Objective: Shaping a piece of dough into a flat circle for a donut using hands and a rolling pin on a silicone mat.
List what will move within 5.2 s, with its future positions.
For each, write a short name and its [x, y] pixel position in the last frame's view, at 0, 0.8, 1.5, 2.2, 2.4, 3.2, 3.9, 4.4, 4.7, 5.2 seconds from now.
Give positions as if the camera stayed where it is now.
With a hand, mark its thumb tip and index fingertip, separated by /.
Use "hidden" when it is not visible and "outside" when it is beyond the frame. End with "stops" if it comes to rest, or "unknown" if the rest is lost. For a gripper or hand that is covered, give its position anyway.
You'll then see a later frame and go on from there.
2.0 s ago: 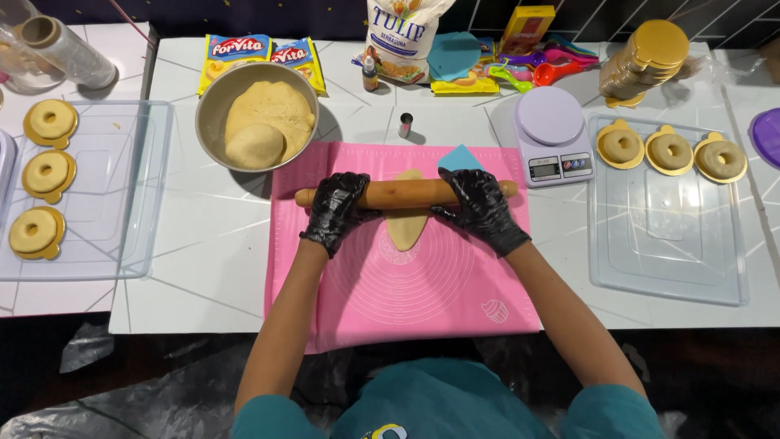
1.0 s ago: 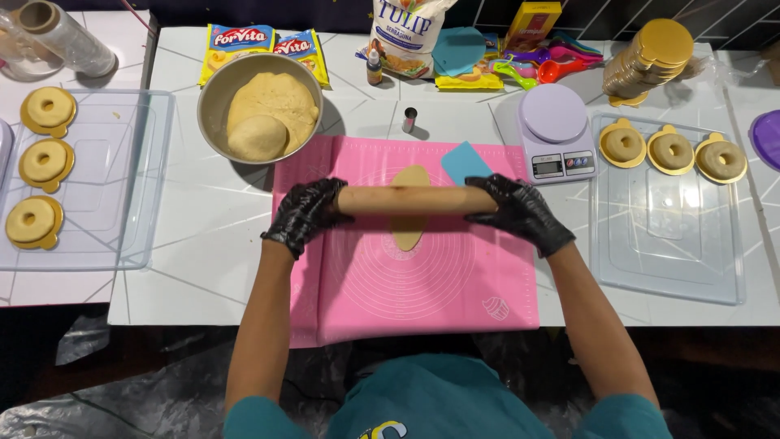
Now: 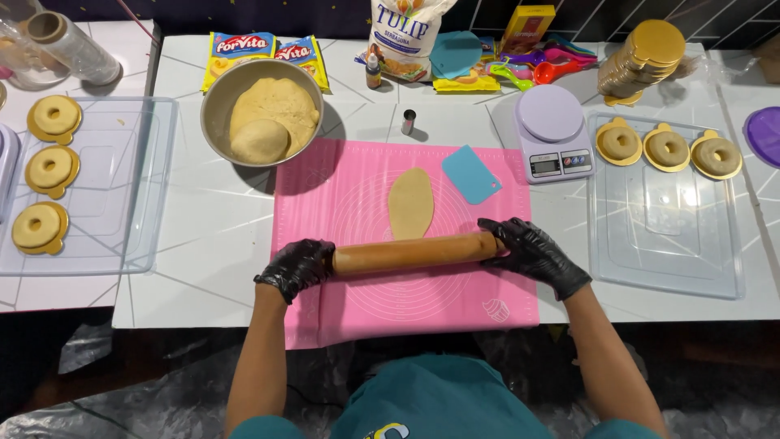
wooden rolling pin: [412, 255] [407, 205] [410, 262] [411, 191] [411, 205] [410, 218] [413, 210] [413, 280] [409, 246] [408, 185]
flattened piece of dough: [411, 207] [411, 207] [411, 207] [411, 207] [411, 207] [410, 193] [413, 191] [410, 209] stops
left hand: [331, 240]/[335, 236] [327, 220]/[322, 191] [323, 270]/[323, 248] [330, 187]/[326, 169] [329, 214]/[324, 191] [323, 217]/[324, 199] [333, 210]/[332, 194] [333, 296]/[331, 258] [327, 260]/[323, 235] [325, 182]/[326, 170]
right hand: [484, 261]/[487, 223] [476, 222]/[483, 181] [489, 274]/[491, 242] [494, 183]/[495, 167] [496, 208]/[495, 189] [491, 231]/[493, 199] [491, 226]/[492, 197] [502, 276]/[499, 257] [492, 255]/[495, 234] [490, 182]/[492, 166]

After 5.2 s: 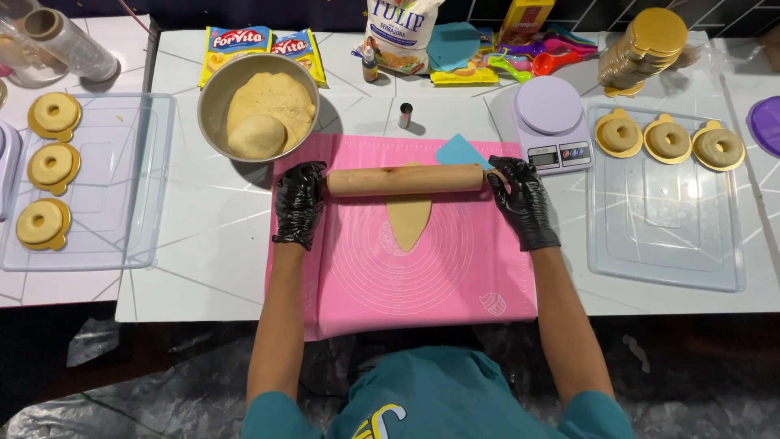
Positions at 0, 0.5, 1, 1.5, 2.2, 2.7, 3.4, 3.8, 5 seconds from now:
wooden rolling pin: [406, 180] [408, 236] [406, 161] [408, 193] [408, 171] [406, 158] [411, 222] [409, 173] [411, 171]
left hand: [323, 179]/[324, 167] [330, 244]/[328, 216] [328, 158]/[326, 153] [328, 199]/[321, 179] [327, 169]/[324, 153] [329, 164]/[329, 157] [345, 227]/[333, 208] [341, 147]/[336, 136] [351, 139]/[345, 131]
right hand: [488, 177]/[489, 161] [489, 241]/[484, 216] [490, 153]/[488, 142] [494, 201]/[488, 180] [489, 163]/[490, 146] [483, 129]/[483, 121] [495, 226]/[490, 207] [490, 153]/[498, 141] [493, 151]/[499, 147]

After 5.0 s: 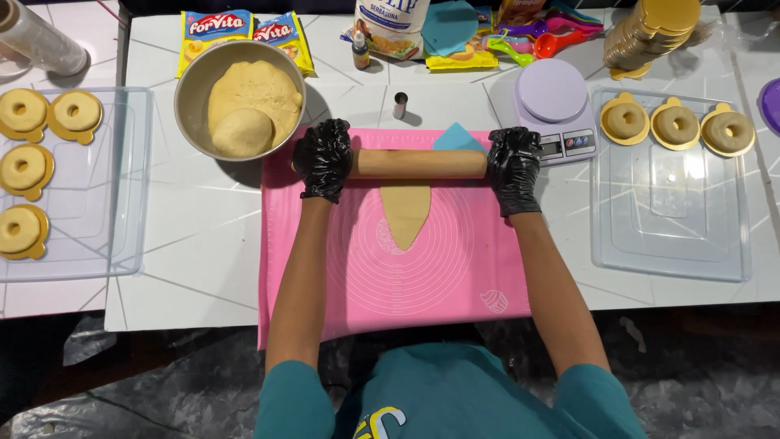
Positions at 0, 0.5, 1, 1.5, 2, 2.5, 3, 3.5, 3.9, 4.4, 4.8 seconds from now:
wooden rolling pin: [408, 165] [405, 202] [404, 181] [401, 169] [405, 220] [401, 159] [402, 183] [401, 206] [399, 153] [398, 171] [400, 216]
left hand: [344, 134]/[337, 124] [353, 197]/[342, 181] [342, 159]/[334, 151] [346, 142]/[334, 128] [345, 229]/[335, 208] [352, 120]/[341, 102] [346, 164]/[327, 137] [349, 217]/[329, 190] [345, 119]/[332, 105] [346, 154]/[327, 129] [361, 232]/[336, 197]
right hand: [494, 141]/[499, 136] [493, 196]/[490, 184] [491, 163]/[498, 153] [491, 151]/[490, 137] [503, 225]/[500, 196] [486, 127]/[499, 103] [487, 176]/[498, 146] [485, 213]/[499, 181] [486, 122]/[496, 99] [485, 161]/[497, 131] [493, 212]/[493, 206]

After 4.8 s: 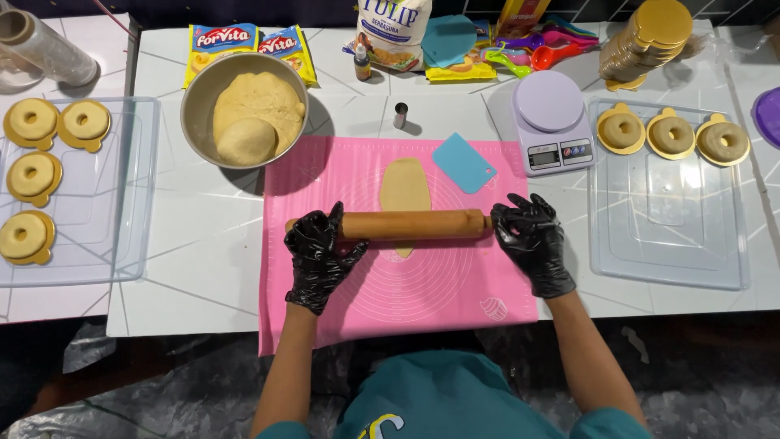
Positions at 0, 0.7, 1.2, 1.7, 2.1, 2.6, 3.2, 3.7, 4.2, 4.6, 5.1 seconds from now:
wooden rolling pin: [402, 224] [402, 246] [408, 247] [406, 238] [414, 205] [409, 182] [406, 157] [408, 190] [411, 218] [415, 240] [415, 248]
pink silicone mat: [397, 237] [398, 237] [398, 236] [409, 225] stops
left hand: [364, 239]/[339, 205] [364, 257]/[355, 222] [367, 251]/[357, 219] [365, 246]/[355, 214] [380, 222]/[362, 186] [381, 201]/[361, 166] [359, 150]/[354, 136] [362, 187]/[352, 170] [364, 218]/[355, 201] [382, 240]/[359, 216] [379, 246]/[366, 220]
right hand: [494, 220]/[494, 214] [488, 150]/[489, 142] [490, 146]/[493, 143] [487, 130]/[490, 127] [479, 145]/[477, 125] [450, 171]/[464, 155] [453, 121]/[460, 110] [455, 188]/[465, 156] [466, 221]/[471, 202] [462, 244]/[475, 239] [452, 265]/[455, 227]

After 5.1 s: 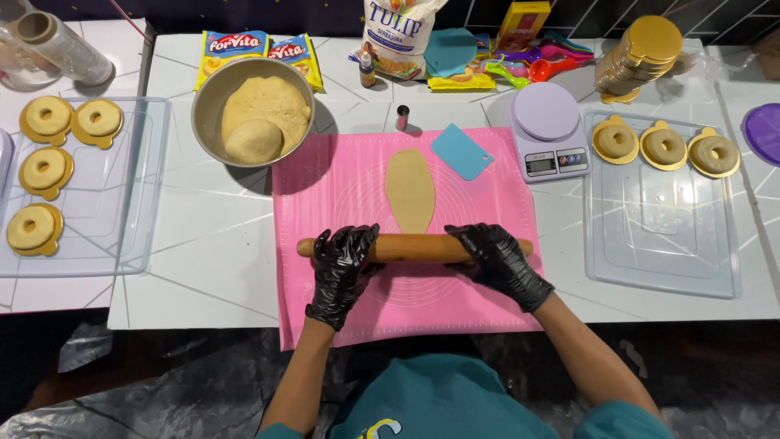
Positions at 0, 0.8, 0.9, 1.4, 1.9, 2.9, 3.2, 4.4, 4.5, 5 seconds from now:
wooden rolling pin: [414, 248] [426, 88] [422, 88] [412, 100] [408, 96] [408, 102] stops
light blue dough scraper: [462, 151] [462, 151] [462, 151] [462, 151] [462, 151] [468, 147] [414, 167] [397, 219] [412, 219] [487, 180]
left hand: [380, 246]/[368, 220] [353, 233]/[351, 222] [354, 232]/[351, 221] [356, 232]/[353, 223] [362, 234]/[357, 222] [329, 153]/[338, 143] [310, 151]/[324, 140] stops
right hand: [450, 267]/[454, 229] [449, 103]/[452, 67] [447, 102]/[446, 68] [438, 112]/[436, 80] [455, 98]/[459, 78] [462, 157]/[466, 136] [417, 178]/[413, 170] [407, 224]/[402, 225] [424, 221]/[418, 223] [474, 193]/[474, 163]

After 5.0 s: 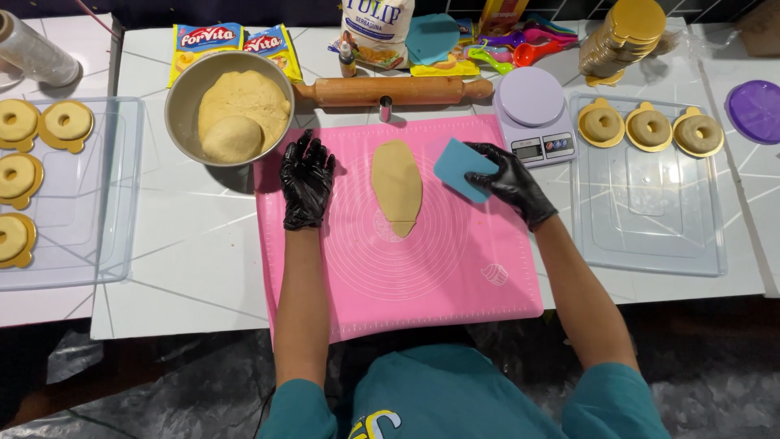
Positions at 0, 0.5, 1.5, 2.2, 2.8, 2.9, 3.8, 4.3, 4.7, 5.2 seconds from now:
flattened piece of dough: [397, 182] [397, 182] [397, 182] [394, 185] [391, 198] [392, 198] [405, 206] [510, 107] [540, 91] hidden
left hand: [292, 147]/[307, 136] [292, 147]/[307, 135] [300, 146]/[313, 136] [299, 145]/[312, 135] [300, 147]/[313, 135] stops
right hand: [459, 182]/[458, 152] [519, 146]/[532, 132] [413, 151]/[411, 139] [399, 149]/[404, 148] [402, 182]/[410, 182] [400, 170]/[407, 166] [409, 195]/[408, 188] [521, 89]/[517, 79] [550, 72]/[551, 65] [507, 92]/[506, 83]

